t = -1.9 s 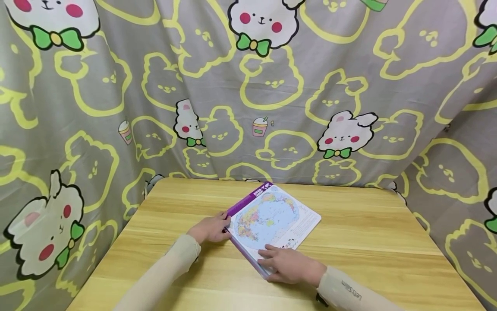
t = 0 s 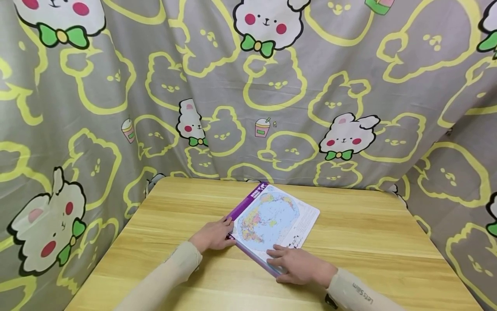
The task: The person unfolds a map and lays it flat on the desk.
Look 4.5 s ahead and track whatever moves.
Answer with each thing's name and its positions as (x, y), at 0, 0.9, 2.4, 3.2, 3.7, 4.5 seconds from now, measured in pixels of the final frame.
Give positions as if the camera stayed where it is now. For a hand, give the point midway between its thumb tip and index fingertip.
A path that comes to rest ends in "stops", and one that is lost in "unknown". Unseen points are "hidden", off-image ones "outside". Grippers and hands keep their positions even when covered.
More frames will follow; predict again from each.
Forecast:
left hand: (234, 234) (235, 239) (238, 244) (240, 246) stops
right hand: (271, 274) (279, 270) (287, 264) (289, 259) (290, 257) (291, 253)

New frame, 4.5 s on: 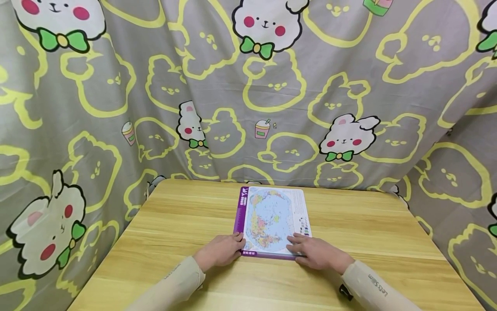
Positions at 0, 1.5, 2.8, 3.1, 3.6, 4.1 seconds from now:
right hand: (292, 255) (291, 251) (267, 247) (259, 247) (250, 248) (247, 248)

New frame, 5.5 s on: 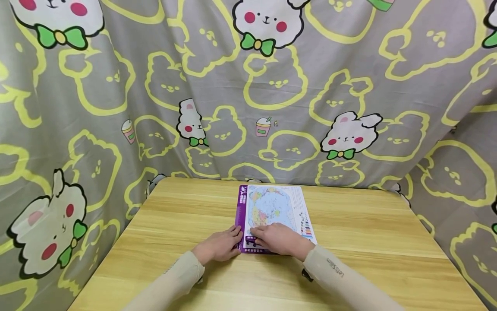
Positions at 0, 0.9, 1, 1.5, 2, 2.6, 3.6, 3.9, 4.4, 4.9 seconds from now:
purple-edged folding world map: (275, 216) (281, 214) (282, 213) (285, 213) (287, 212) (287, 210) (291, 206) stops
left hand: (242, 244) (244, 243) (244, 243) (246, 244) (243, 244) (235, 243) (221, 241) (216, 240) (212, 239) (209, 238)
right hand: (252, 238) (268, 225) (271, 224) (284, 220) (296, 215) (310, 214) (330, 215) (335, 215) (340, 218) (347, 222)

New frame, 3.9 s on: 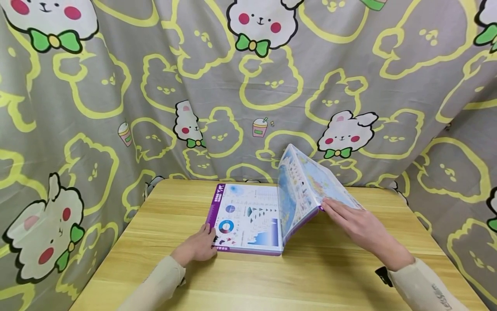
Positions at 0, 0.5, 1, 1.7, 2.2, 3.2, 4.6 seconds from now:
purple-edged folding world map: (290, 206) (290, 206) (291, 208) (291, 210) (291, 212) (289, 214) (288, 216)
left hand: (215, 241) (210, 240) (207, 239) (203, 238) unknown
right hand: (331, 214) (336, 217) (343, 220) (349, 226) (350, 232) (346, 239) (337, 249)

